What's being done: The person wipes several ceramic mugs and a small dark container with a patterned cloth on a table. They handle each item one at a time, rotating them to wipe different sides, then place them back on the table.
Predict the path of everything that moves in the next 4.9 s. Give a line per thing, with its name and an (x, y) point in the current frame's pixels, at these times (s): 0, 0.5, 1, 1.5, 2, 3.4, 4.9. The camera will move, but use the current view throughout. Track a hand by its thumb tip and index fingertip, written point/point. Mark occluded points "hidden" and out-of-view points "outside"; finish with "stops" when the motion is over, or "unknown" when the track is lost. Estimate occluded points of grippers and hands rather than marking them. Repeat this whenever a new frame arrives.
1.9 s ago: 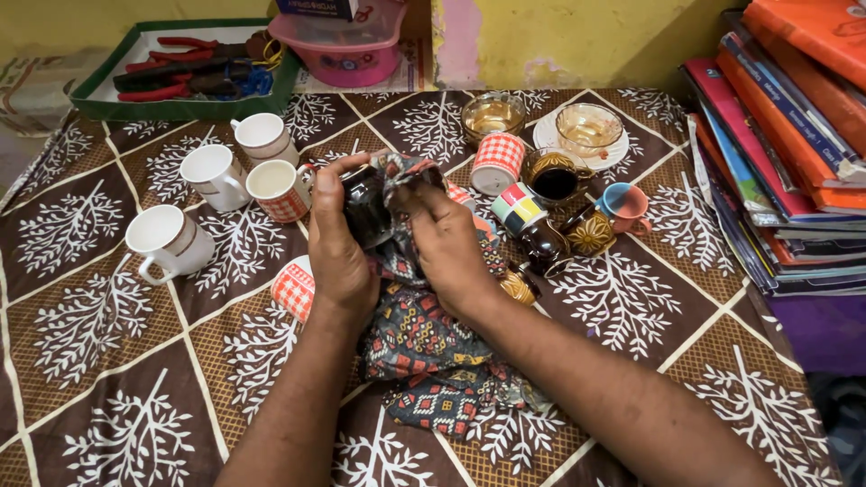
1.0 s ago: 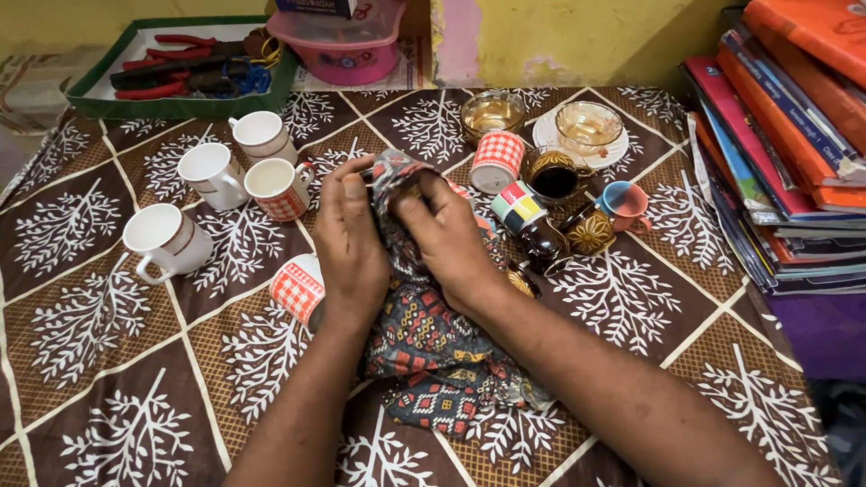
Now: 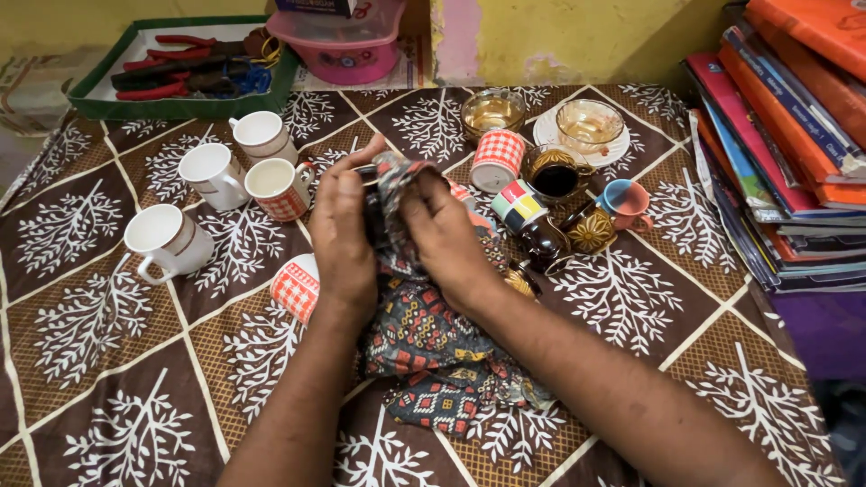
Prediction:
dark glossy ceramic mug: (372, 206) (376, 205) (370, 206) (364, 207) (364, 204) (345, 202) (348, 207)
left hand: (350, 179)/(374, 154) (338, 171)/(366, 161) (352, 179)/(383, 166) (330, 173)/(369, 162) (325, 170)/(368, 164) (291, 165)/(342, 160) (292, 165)/(356, 170)
right hand: (402, 190)/(387, 179) (413, 194)/(394, 176) (388, 203)/(399, 172) (393, 197)/(390, 176) (395, 198)/(389, 184) (374, 232)/(376, 202) (383, 227)/(380, 211)

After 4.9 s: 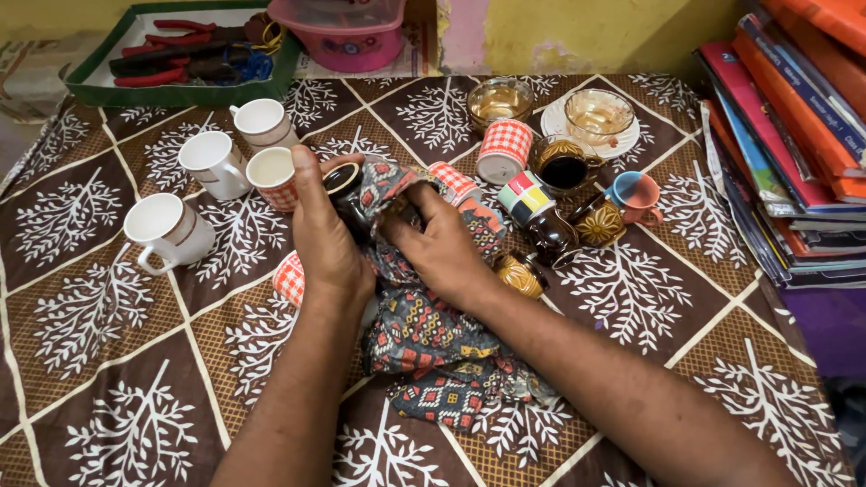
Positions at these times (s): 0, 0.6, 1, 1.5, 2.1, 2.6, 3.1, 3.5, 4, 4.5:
dark glossy ceramic mug: (349, 199) (356, 205) (360, 209) (368, 212) (374, 200) (380, 190) (382, 196) (380, 199) (379, 186) (379, 196)
left hand: (291, 156)/(357, 161) (300, 154)/(371, 156) (315, 159)/(376, 162) (320, 160)/(382, 162) (352, 172)/(374, 139) (361, 165)/(369, 138) (353, 163)/(373, 141) (342, 160)/(368, 138) (363, 164)/(371, 142) (359, 169)/(368, 138)
right hand: (385, 220)/(382, 203) (392, 196)/(389, 185) (390, 200)/(384, 174) (400, 186)/(385, 164) (383, 200)/(387, 175) (407, 185)/(403, 158) (422, 176)/(392, 160) (425, 169)/(391, 155) (402, 194)/(401, 172) (417, 184)/(396, 165)

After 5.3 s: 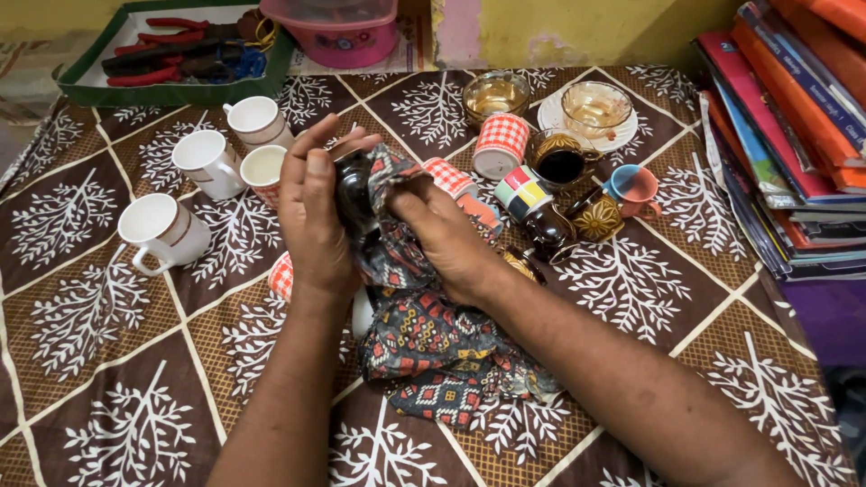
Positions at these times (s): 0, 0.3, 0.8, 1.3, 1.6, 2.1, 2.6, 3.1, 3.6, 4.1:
dark glossy ceramic mug: (355, 189) (364, 170) (355, 187) (374, 188) (359, 185) (350, 178) (377, 189) (378, 205) (384, 188) (367, 201)
left hand: (318, 155)/(334, 121) (342, 157)/(354, 125) (318, 160)/(355, 119) (352, 169)/(371, 125) (333, 159)/(340, 118) (323, 152)/(322, 114) (398, 181)/(361, 119) (415, 223)/(355, 108) (406, 184)/(366, 120) (329, 165)/(377, 173)
right hand: (399, 190)/(374, 182) (386, 197)/(395, 170) (388, 198)/(382, 182) (408, 164)/(387, 158) (395, 183)/(379, 182) (414, 171)/(390, 178) (422, 157)/(398, 151) (412, 186)/(401, 176) (430, 155)/(418, 155) (397, 200)/(413, 174)

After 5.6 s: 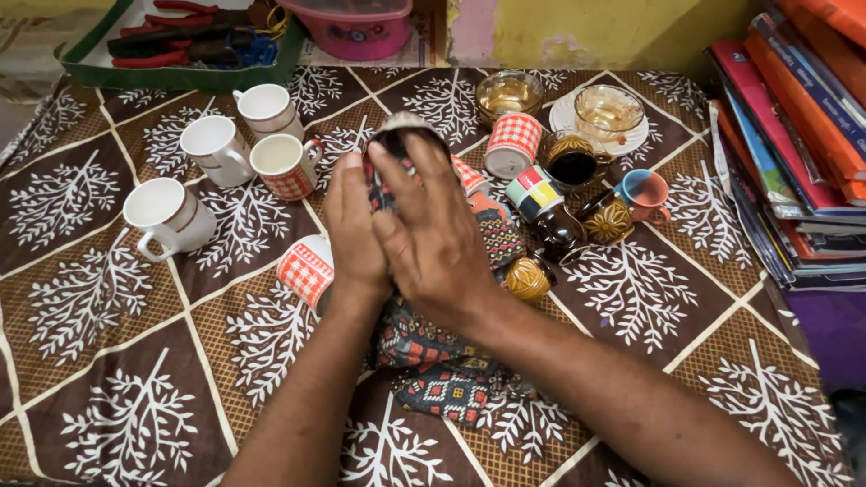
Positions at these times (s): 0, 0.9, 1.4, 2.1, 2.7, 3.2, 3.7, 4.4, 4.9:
dark glossy ceramic mug: hidden hidden (383, 189) (371, 181) (382, 186) (397, 173) (397, 177) (316, 162) (190, 216)
grey patterned cloth: (428, 335) (433, 315) (435, 311) (434, 314) (435, 315) (436, 315) (434, 312) (412, 318) (415, 315)
left hand: (348, 158)/(378, 166) (348, 158)/(378, 162) (336, 152)/(376, 157) (320, 151)/(370, 152) (327, 146)/(373, 156) (352, 141)/(360, 129) (408, 157)/(370, 117) (350, 148)/(305, 114) (235, 208)/(179, 180)
right hand: (379, 216)/(383, 147) (404, 170)/(399, 146) (420, 160)/(401, 143) (390, 197)/(400, 135) (417, 176)/(390, 141) (410, 182)/(427, 143) (464, 144)/(455, 109) (394, 194)/(371, 145) (327, 212)/(293, 182)

